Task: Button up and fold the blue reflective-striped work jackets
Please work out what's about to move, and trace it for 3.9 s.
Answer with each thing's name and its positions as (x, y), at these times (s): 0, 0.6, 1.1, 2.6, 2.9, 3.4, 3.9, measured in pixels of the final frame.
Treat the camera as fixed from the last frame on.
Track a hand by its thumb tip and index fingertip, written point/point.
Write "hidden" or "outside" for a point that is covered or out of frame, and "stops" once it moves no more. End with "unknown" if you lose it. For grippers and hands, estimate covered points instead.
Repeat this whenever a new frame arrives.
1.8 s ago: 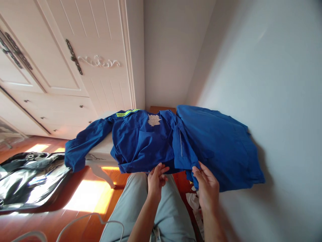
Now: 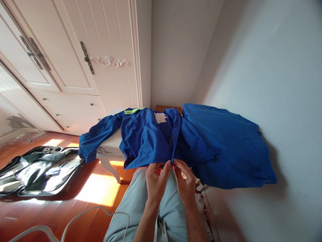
right hand: (175, 167)/(172, 160) (173, 159)/(172, 151) (171, 157)/(169, 151) (168, 159)/(164, 157) (170, 157)/(165, 157) (168, 157)/(165, 158) (167, 161)/(163, 160)

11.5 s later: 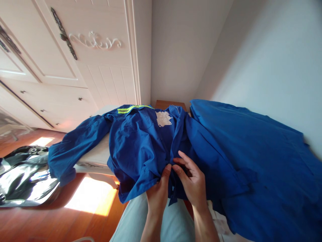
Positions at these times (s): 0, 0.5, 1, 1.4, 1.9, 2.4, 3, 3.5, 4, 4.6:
left hand: (168, 165)/(161, 161) (165, 162)/(155, 154) (171, 167)/(163, 163) (166, 164)/(158, 159) (165, 164)/(159, 160) (164, 164)/(156, 159) (164, 162)/(153, 156) (165, 163)/(157, 157) (166, 167)/(157, 159) unknown
right hand: (175, 165)/(178, 152) (177, 161)/(177, 150) (177, 164)/(177, 151) (177, 162)/(173, 151) (178, 160)/(170, 149) (176, 166)/(169, 156) (174, 167)/(168, 156) (174, 166)/(168, 159) stops

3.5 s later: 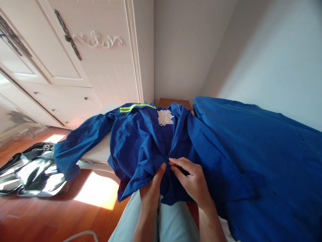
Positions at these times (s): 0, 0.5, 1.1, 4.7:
blue work jacket with reflective stripes: (161, 152) (161, 152) (162, 153) (153, 164)
right hand: (173, 166)/(167, 159) (171, 169)/(170, 158) (173, 163)/(169, 157) (173, 173)/(172, 158)

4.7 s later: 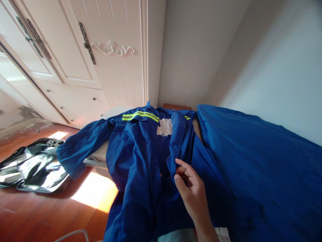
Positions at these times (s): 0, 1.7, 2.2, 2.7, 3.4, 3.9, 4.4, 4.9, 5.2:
blue work jacket with reflective stripes: (157, 165) (157, 162) (159, 161) (157, 161) (158, 157) stops
right hand: (176, 174)/(175, 160) (170, 165)/(169, 151) (173, 162)/(170, 145) (171, 163)/(168, 146) (170, 163)/(170, 146) (170, 161)/(172, 147) (171, 160)/(172, 147) (169, 161)/(170, 149) (167, 165)/(169, 151)

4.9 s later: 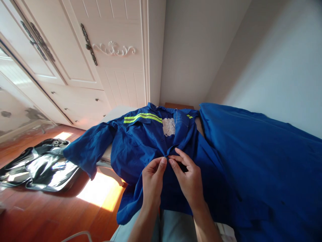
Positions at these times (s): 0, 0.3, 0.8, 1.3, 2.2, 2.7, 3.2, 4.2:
left hand: (166, 159)/(167, 158) (167, 161)/(166, 157) (170, 164)/(169, 158) (170, 162)/(169, 161) (169, 163)/(170, 163) (168, 161)/(170, 162) (167, 160)/(168, 162) (167, 160)/(170, 166)

